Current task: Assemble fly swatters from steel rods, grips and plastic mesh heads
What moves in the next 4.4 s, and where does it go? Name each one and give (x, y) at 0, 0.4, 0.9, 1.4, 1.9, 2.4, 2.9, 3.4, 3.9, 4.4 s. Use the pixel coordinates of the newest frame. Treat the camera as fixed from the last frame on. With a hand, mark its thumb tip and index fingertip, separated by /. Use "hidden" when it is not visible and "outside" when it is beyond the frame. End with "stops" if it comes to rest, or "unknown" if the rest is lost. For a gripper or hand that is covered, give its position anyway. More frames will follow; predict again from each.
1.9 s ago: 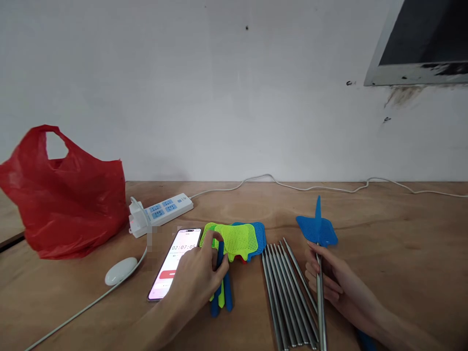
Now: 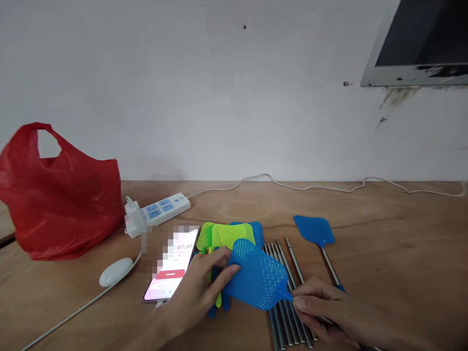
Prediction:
blue mesh swatter head: (255, 275) (257, 263) (256, 276) (246, 277) (247, 272) (246, 288) (265, 249) (240, 234) (237, 237) (237, 237)
telescopic steel rod: (333, 323) (341, 318) (333, 320) (320, 315) (314, 307) (323, 278) (339, 291) (343, 288) (341, 293) (323, 281)
left hand: (237, 264)/(233, 276) (221, 282)/(239, 241) (233, 264)/(235, 269) (239, 249)/(229, 264) (231, 245)/(227, 262) (242, 256)/(237, 270) (235, 252)/(234, 231) (229, 243)/(228, 236) (225, 250)/(226, 247) (238, 276)/(242, 285)
right hand: (291, 294)/(314, 327) (292, 282)/(312, 310) (291, 292)/(310, 320) (283, 289)/(311, 328) (283, 297)/(309, 323) (301, 266)/(296, 289) (303, 254)/(285, 255) (308, 248)/(296, 248) (326, 232)/(321, 262) (299, 242)/(297, 237)

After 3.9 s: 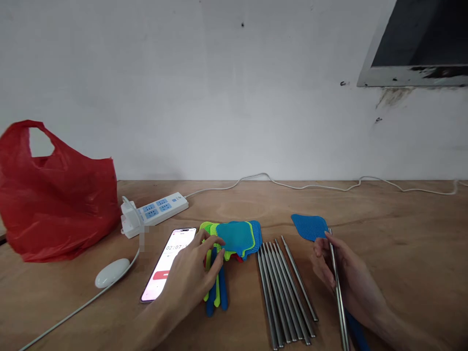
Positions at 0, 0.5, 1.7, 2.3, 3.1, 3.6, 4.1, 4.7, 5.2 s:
telescopic steel rod: (338, 289) (320, 278) (295, 277) stops
blue mesh swatter head: (310, 227) (310, 227) (310, 227) (310, 227) (310, 227) (293, 218) (303, 206) (307, 213) (307, 218)
telescopic steel rod: (328, 263) (328, 263) (328, 263) (328, 263) (319, 256) (314, 253) (311, 262) (299, 267) (290, 273)
blue handle grip: (356, 331) (356, 331) (356, 331) (356, 331) (356, 331) (352, 320) (318, 317) (294, 323) (276, 328)
left hand: (223, 248)/(225, 246) (236, 274)/(240, 283) (249, 322)/(270, 292) (254, 322)/(270, 286) (255, 324)/(258, 317) (252, 309)/(257, 312) (249, 301)/(255, 306) stops
right hand: (323, 229)/(318, 258) (296, 240)/(295, 235) (287, 297)/(300, 289) (288, 350)/(306, 314) (319, 250)/(319, 251) (312, 248)/(307, 240) (304, 238)/(296, 244) (301, 240)/(288, 242) (299, 251)/(285, 249)

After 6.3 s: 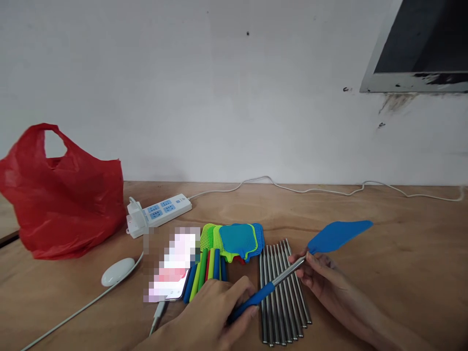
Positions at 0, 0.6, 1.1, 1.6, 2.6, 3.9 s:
blue handle grip: (216, 268) (207, 275) (199, 294) (193, 299) (236, 299) hidden
blue mesh swatter head: (339, 235) (330, 237) (329, 235) (330, 230) (316, 222) (315, 223)
telescopic steel rod: (288, 272) (288, 266) (290, 268) (294, 263) (303, 277) (304, 279)
blue handle grip: (251, 302) (252, 297) (257, 300) (263, 295) (303, 325) (300, 334)
left hand: (254, 310)/(251, 312) (257, 284)/(254, 311) (264, 296)/(259, 324) (258, 291)/(261, 302) (232, 262)/(211, 290) unknown
right hand: (306, 255)/(302, 258) (306, 248)/(301, 254) (306, 248)/(301, 252) (310, 244)/(306, 246) (308, 244)/(301, 253) (308, 246)/(301, 254)

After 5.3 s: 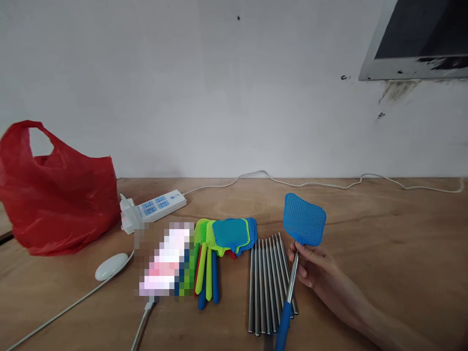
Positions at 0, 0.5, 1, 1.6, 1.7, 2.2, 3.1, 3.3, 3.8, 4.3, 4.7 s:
blue handle grip: hidden hidden (237, 342) (239, 304) (237, 286) (223, 303) (213, 267) stops
blue mesh swatter head: (304, 219) (303, 219) (300, 219) (300, 217) (301, 217) (299, 218) (322, 228) (328, 234) (334, 219) (322, 240) (344, 231)
telescopic steel rod: (293, 277) (292, 277) (292, 276) (292, 274) (294, 274) (292, 273) (273, 266) (275, 270) (273, 264) (268, 276) (277, 268)
blue handle grip: (284, 327) (284, 326) (284, 329) (284, 327) (285, 326) (284, 326) (240, 292) (246, 291) (226, 298) (239, 296) (238, 288)
right hand: (296, 243)/(290, 253) (295, 241)/(289, 251) (293, 239)/(288, 249) (295, 238)/(290, 249) (295, 238)/(290, 248) (293, 238)/(286, 248) (293, 247)/(287, 248) (289, 253)/(287, 256) (303, 235)/(303, 239) (285, 259)/(280, 263) (296, 252)/(295, 255)

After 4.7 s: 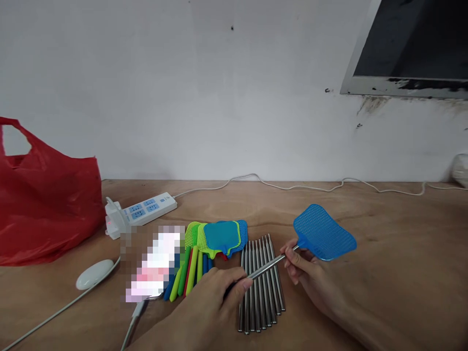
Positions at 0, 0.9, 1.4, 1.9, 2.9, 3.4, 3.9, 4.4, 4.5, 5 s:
blue mesh swatter head: (324, 232) (301, 238) (293, 242) (301, 228) (262, 240) (219, 235) stops
telescopic steel rod: (265, 268) (256, 269) (248, 271) (241, 277) (215, 262) (218, 262) (234, 278) (239, 284) (246, 278) (253, 269)
blue handle grip: (229, 290) (225, 292) (219, 293) (208, 301) (178, 322) (167, 329) hidden hidden hidden (220, 286)
left hand: (253, 282)/(246, 309) (230, 289)/(232, 296) (242, 283)/(233, 300) (253, 273)/(238, 297) (226, 249)/(226, 273) (224, 258)/(228, 278) (241, 281)/(231, 303) (241, 292)/(248, 301) (240, 288)/(241, 301) (235, 283)/(233, 296)
right hand: (283, 253)/(282, 256) (282, 242)/(270, 253) (295, 233)/(306, 257) (303, 225)/(312, 242) (276, 226)/(270, 233) (250, 218)/(247, 222) (263, 261)/(264, 275) (259, 270)/(266, 288) (264, 265)/(269, 283) (276, 254)/(275, 270)

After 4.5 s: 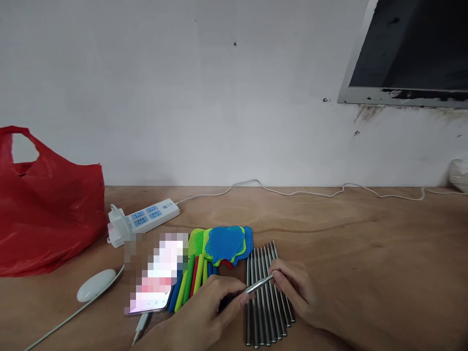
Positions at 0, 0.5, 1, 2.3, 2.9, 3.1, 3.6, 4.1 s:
telescopic steel rod: (254, 287) (261, 277) (260, 277) (284, 257) (286, 263) (286, 265) (295, 277) (296, 285)
blue handle grip: hidden (230, 294) (229, 296) (229, 313) (227, 293) (227, 302) stops
left hand: (249, 297)/(250, 311) (243, 291)/(241, 305) (243, 292)/(241, 305) (246, 272)/(247, 288) (238, 267)/(234, 264) (234, 278)/(234, 267) (233, 286)/(229, 298) (235, 303)/(249, 297)
right hand: (272, 273)/(278, 291) (284, 261)/(284, 277) (269, 268)/(269, 278) (295, 231)/(294, 244) (291, 234)/(292, 247) (290, 235)/(291, 247) (292, 232)/(292, 253) (277, 246)/(276, 236)

